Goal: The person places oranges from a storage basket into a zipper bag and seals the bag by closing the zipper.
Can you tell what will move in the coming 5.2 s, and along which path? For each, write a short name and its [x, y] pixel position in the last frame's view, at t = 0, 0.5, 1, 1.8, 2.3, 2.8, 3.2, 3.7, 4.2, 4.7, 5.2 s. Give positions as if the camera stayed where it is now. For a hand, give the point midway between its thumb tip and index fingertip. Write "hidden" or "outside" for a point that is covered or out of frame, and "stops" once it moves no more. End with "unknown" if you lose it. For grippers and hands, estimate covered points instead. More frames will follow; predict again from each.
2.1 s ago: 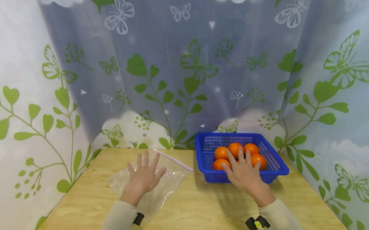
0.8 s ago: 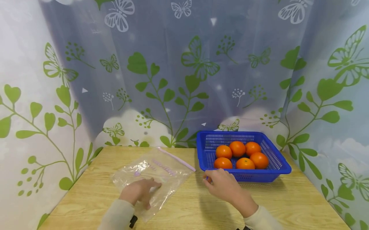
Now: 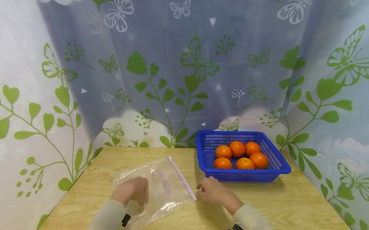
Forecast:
clear zipper bag with pink seal: [153, 189] [152, 191] [148, 190] [146, 192] [144, 193] [143, 188] [144, 188] [145, 189] [147, 186] [151, 186] [152, 186]
left hand: [144, 198] [160, 179] [174, 177] [180, 176] [177, 176] [174, 175] [173, 178] [177, 170] [171, 166] [173, 166] [168, 165]
right hand: [197, 188] [191, 188] [188, 194] [186, 193] [185, 193] [183, 178] [181, 179] [182, 180] [185, 180] stops

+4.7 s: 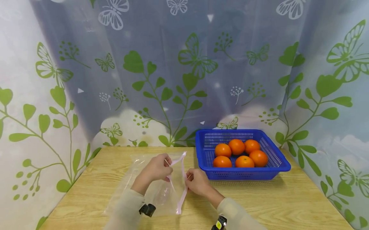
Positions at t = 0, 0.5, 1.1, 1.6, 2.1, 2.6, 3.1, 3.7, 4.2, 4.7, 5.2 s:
clear zipper bag with pink seal: [150, 186] [151, 186] [152, 183] [154, 179] [153, 178] [157, 180] [156, 181] [156, 181] [160, 172] [160, 180] [163, 185]
left hand: [172, 165] [167, 164] [154, 156] [155, 153] [163, 154] [160, 156] [153, 156] [151, 156] [155, 154] [164, 154] [170, 157]
right hand: [186, 178] [186, 178] [185, 179] [188, 174] [183, 172] [185, 173] [188, 175] [193, 176] [195, 175] [188, 168] [190, 167]

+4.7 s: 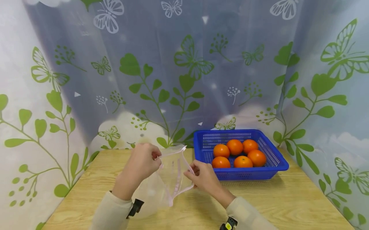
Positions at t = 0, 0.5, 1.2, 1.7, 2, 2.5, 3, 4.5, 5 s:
clear zipper bag with pink seal: [158, 183] [161, 188] [163, 190] [164, 191] [165, 191] [165, 191] [164, 191] [163, 184] [169, 180]
left hand: [161, 156] [168, 159] [174, 163] [177, 163] [178, 162] [178, 160] [179, 159] [176, 152] [178, 150]
right hand: [186, 170] [189, 169] [189, 170] [189, 171] [189, 172] [189, 172] [189, 171] [203, 155] [209, 149]

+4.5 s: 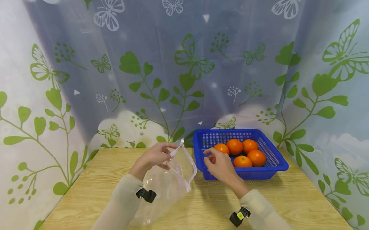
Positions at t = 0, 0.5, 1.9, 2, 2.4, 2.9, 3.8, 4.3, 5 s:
clear zipper bag with pink seal: [163, 183] [168, 179] [174, 185] stops
left hand: [175, 151] [177, 149] [182, 154] stops
right hand: [202, 154] [209, 148] [213, 148] [213, 149] [213, 152] [213, 153] [213, 154] [213, 157] [213, 161]

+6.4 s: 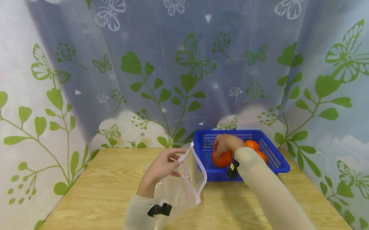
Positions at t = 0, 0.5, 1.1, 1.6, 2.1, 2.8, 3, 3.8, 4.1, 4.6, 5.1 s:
orange: [222, 158] [220, 156] [219, 153] [216, 156] [217, 156] [218, 160] [216, 160] [212, 165] [208, 165] [203, 167] [201, 170]
right hand: [214, 154] [212, 151] [211, 147] [209, 151] [212, 150] [213, 153] [212, 154] [209, 158] [206, 159] [201, 162] [199, 164]

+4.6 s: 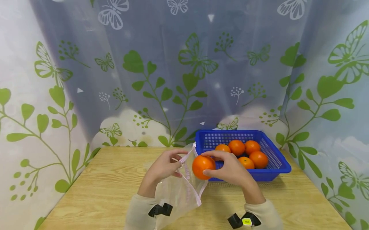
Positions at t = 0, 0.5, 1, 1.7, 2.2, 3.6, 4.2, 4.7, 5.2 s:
orange: [204, 167] [202, 169] [199, 171] [198, 173] [196, 175] [191, 185] [191, 187] [190, 189] [191, 191]
right hand: [202, 161] [200, 163] [197, 165] [196, 167] [194, 169] [189, 178] [188, 180] stops

